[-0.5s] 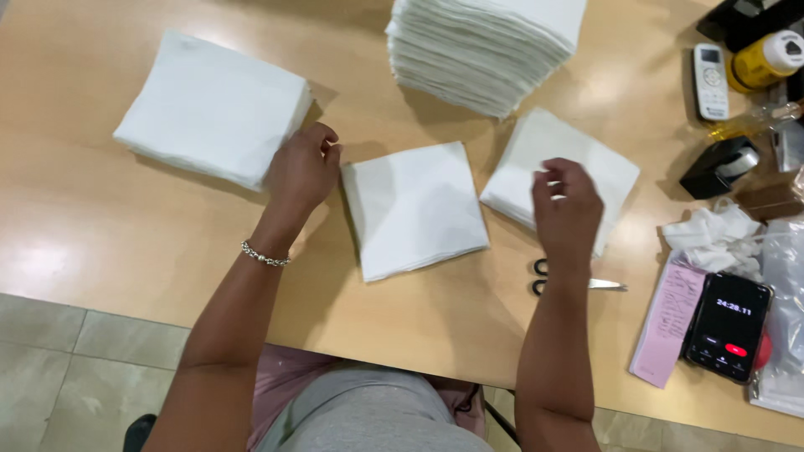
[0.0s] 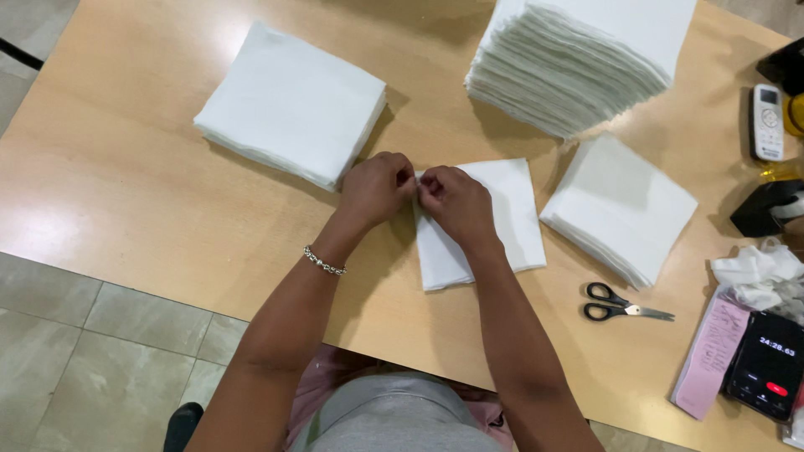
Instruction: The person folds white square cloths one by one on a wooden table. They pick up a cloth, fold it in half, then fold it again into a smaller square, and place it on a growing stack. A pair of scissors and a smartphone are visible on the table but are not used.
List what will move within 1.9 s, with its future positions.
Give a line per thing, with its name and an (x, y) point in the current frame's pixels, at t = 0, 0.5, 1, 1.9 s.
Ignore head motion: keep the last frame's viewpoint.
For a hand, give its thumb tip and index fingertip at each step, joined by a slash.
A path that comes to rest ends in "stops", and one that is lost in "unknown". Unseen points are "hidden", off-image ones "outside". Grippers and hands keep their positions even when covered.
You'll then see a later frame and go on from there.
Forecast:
white square cloth: (490, 223) (471, 225) stops
left hand: (413, 179)/(409, 175) (414, 180)/(414, 180) (423, 187)/(420, 188) (421, 190)/(416, 191)
right hand: (422, 188)/(427, 181) (436, 186)/(437, 185) (442, 188)/(442, 185) (448, 185)/(446, 183)

